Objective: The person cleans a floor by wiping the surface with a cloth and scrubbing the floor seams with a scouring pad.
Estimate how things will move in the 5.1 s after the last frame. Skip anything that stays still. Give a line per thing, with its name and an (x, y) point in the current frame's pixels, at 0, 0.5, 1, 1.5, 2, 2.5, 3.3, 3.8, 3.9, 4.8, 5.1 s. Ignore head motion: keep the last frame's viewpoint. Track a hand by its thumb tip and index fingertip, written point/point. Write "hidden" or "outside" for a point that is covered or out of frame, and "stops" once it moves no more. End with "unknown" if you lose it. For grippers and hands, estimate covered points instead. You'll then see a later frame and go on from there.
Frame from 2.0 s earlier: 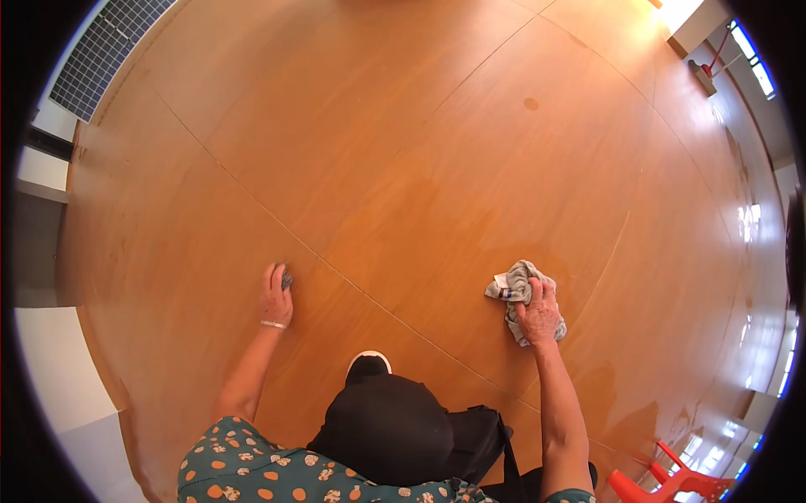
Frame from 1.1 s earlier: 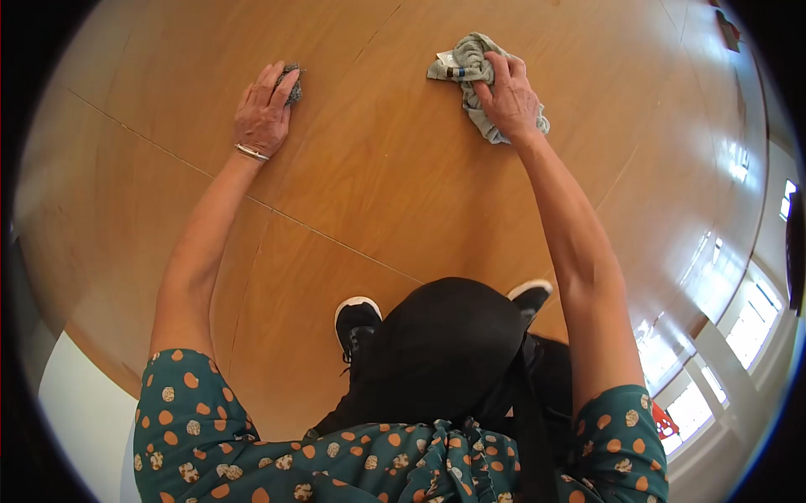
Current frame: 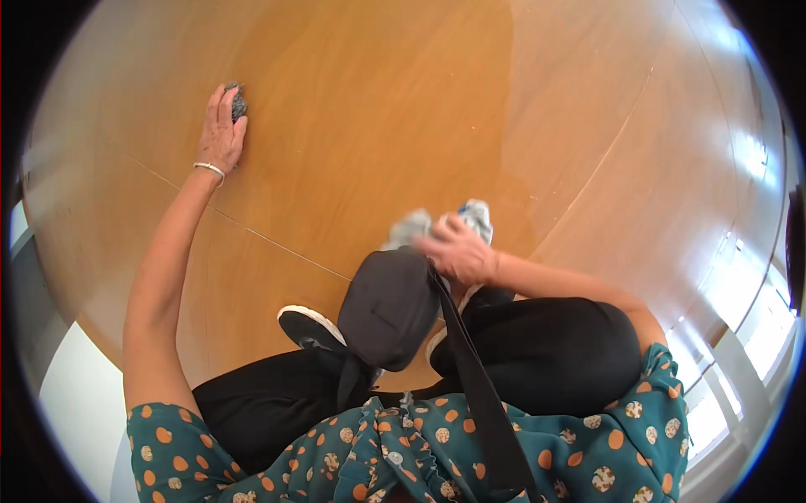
grey cloth with blue stripes: (441, 229) (619, 139) (467, 220) (467, 213) (474, 207) (457, 206) (430, 253) stops
steel wool scouring pad: (236, 103) (284, 176) (292, 155) (290, 207) (287, 211) (298, 238) (206, 204) (206, 223) (209, 215) (214, 203) (212, 230)
left hand: (239, 117)/(234, 88) (273, 183)/(285, 158) (295, 144)/(304, 135) (285, 201)/(291, 195) (283, 194)/(288, 188) (287, 225)/(293, 222) (204, 192)/(205, 181) (205, 210)/(205, 197) (207, 207)/(211, 197) (207, 198)/(215, 191) (208, 223)/(215, 215)
right hand: (434, 259)/(420, 253) (616, 127)/(635, 123) (480, 240)/(472, 208) (480, 231)/(475, 200) (485, 219)/(482, 190) (472, 232)/(457, 204) (446, 276)/(420, 254) stops

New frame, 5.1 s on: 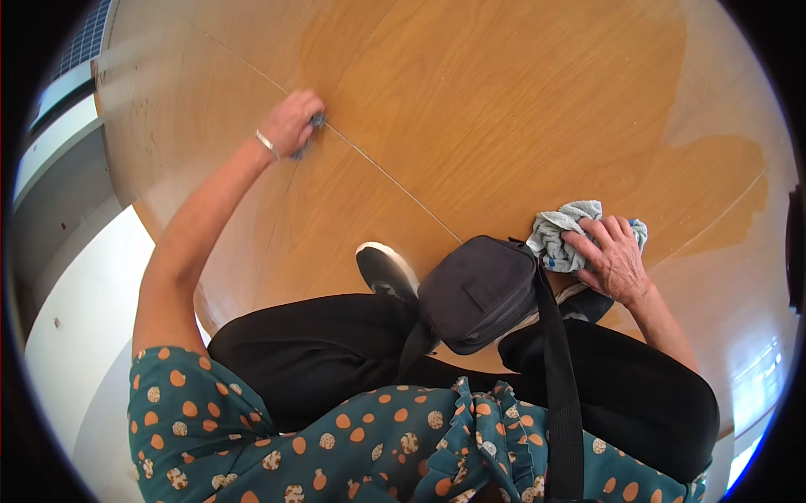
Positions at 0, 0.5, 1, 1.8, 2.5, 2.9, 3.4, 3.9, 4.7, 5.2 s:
steel wool scouring pad: (310, 127) (313, 114) (317, 102) (377, 131) (395, 125) (309, 97) (316, 112) (312, 115) (419, 114) (420, 152)
left hand: (306, 118)/(319, 109) (306, 107)/(320, 98) (309, 98)/(322, 90) (371, 123)/(379, 122) (389, 118)/(400, 114) (308, 87)/(317, 72) (312, 101)/(324, 90) (310, 102)/(320, 90) (415, 110)/(425, 104) (409, 148)/(423, 142)
right hand: (584, 269)/(570, 234) (589, 269)/(576, 231) (586, 265)/(572, 229) (585, 264)/(574, 228) (582, 266)/(574, 227) (588, 264)/(578, 227) (585, 262)/(577, 223) (585, 264)/(575, 225) (591, 262)/(585, 225) (590, 266)/(585, 228)

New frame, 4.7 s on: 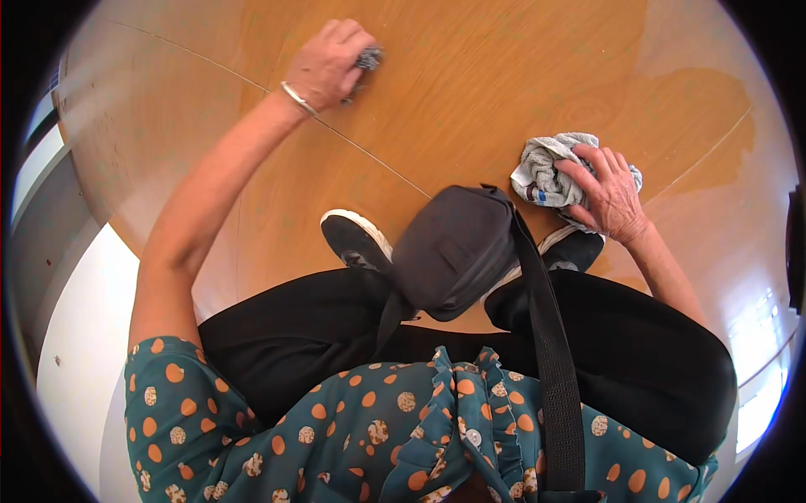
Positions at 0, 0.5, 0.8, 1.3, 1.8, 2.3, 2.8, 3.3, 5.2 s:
steel wool scouring pad: (364, 63) (371, 104) (385, 107) (371, 124) (368, 129) (376, 45) (381, 20) outside outside
left hand: (360, 60)/(370, 51) (360, 101)/(372, 92) (366, 112)/(379, 104) (361, 105)/(372, 100) (359, 121)/(372, 113) (367, 32)/(382, 22) (367, 19)/(385, 10) (369, 1)/outside (378, 17)/(386, 10)

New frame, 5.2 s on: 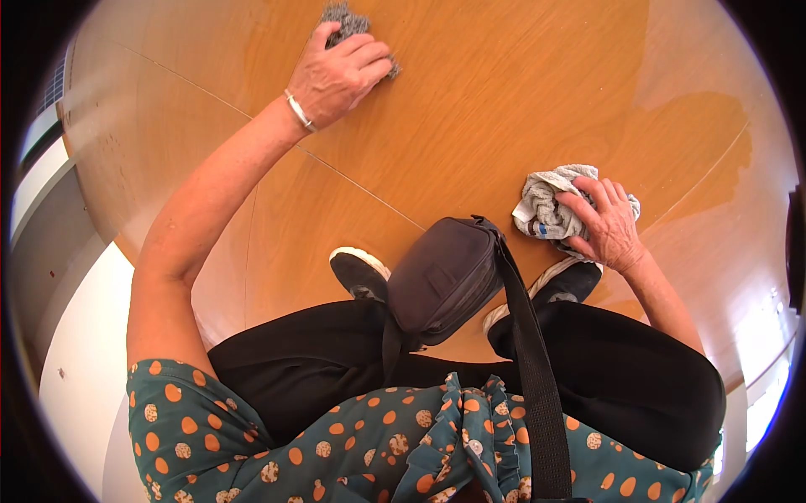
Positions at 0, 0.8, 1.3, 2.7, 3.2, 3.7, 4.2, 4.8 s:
grey cloth with blue stripes: (565, 204) (566, 204) (565, 202) (580, 207) (548, 240) (705, 150) stops
steel wool scouring pad: (354, 36) (342, 58) (352, 35) outside (396, 100) (390, 169) (403, 182) (428, 162)
left hand: (380, 62)/(388, 55) (384, 78)/(387, 76) (388, 49)/(392, 47) outside (435, 144)/(446, 135) (417, 205)/(436, 200) (447, 205)/(455, 204) (477, 192)/(482, 191)
right hand: (574, 236)/(564, 196) (574, 237)/(563, 197) (576, 234)/(564, 195) (580, 239)/(575, 201) (515, 275)/(507, 269) (696, 128)/(709, 103) (706, 131)/(720, 108) (708, 126)/(720, 107)

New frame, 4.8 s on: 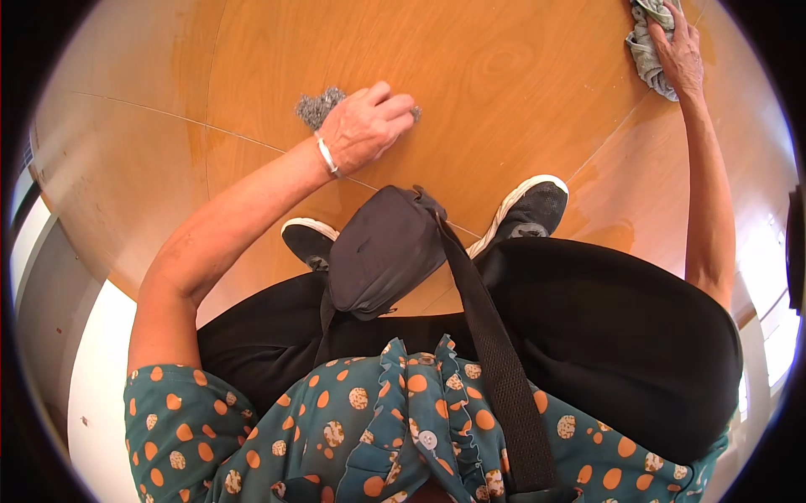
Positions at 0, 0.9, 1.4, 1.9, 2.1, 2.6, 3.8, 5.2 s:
grey cloth with blue stripes: (655, 45) (654, 53) (643, 67) (639, 73) (640, 71) (639, 68) (674, 80) (658, 61)
steel wool scouring pad: (335, 111) (316, 127) (443, 141) (436, 135) (452, 112) (447, 115) (410, 18) (503, 18)
left hand: (394, 129)/(399, 126) (385, 139)/(387, 136) (501, 173)/(503, 174) (501, 168)/(504, 170) (520, 149)/(520, 151) (516, 147)/(516, 150) (403, 29)/(423, 10) (504, 2)/(506, 6)
right hand: (655, 20)/outside (652, 18)/(666, 3) (653, 45)/(655, 26) (641, 50)/(644, 29) (640, 47)/(643, 24) (646, 57)/(648, 37) (669, 65)/(680, 54) (657, 56)/(666, 42)

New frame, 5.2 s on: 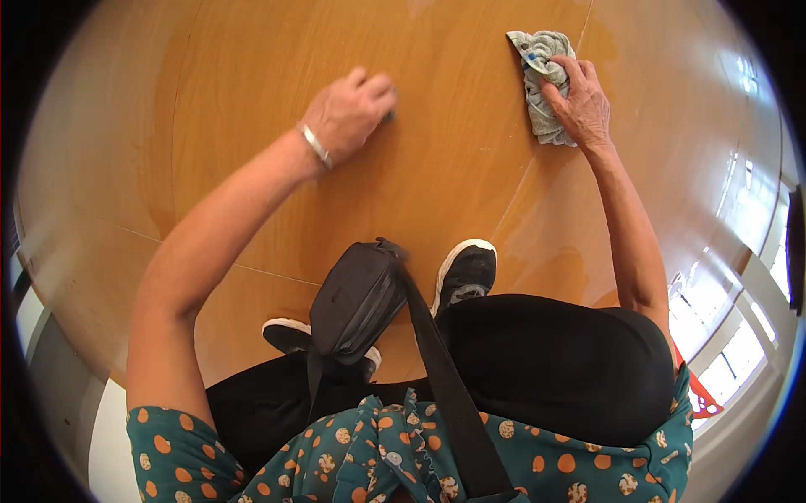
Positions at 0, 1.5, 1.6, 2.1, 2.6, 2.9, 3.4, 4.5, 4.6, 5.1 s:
grey cloth with blue stripes: (549, 86) (567, 153) (563, 161) (561, 194) (608, 275) stops
steel wool scouring pad: (383, 114) (395, 77) (417, 121) (479, 169) (452, 178) (503, 186) hidden (437, 173) (391, 145) outside
red plastic chair: (696, 394) (696, 394) (696, 394) (696, 394) (696, 394) (696, 394) (664, 469) (570, 474) (540, 492) (171, 470)
left hand: (380, 98)/(383, 100) (457, 89)/(464, 80) (465, 138)/(480, 130) (475, 171)/(496, 158) (471, 170)/(492, 160) (499, 182)/(512, 174) (540, 208)/(546, 201) (486, 207)/(492, 203) (449, 170)/(460, 166) outside
right hand: (547, 80)/(554, 61) (576, 143)/(594, 141) (567, 159)/(586, 155) (572, 193)/(593, 191) (626, 289)/(628, 296) (591, 385)/(599, 382) (575, 393)/(583, 391) (620, 319)/(632, 299) (610, 321)/(621, 299) (543, 368)/(541, 341)

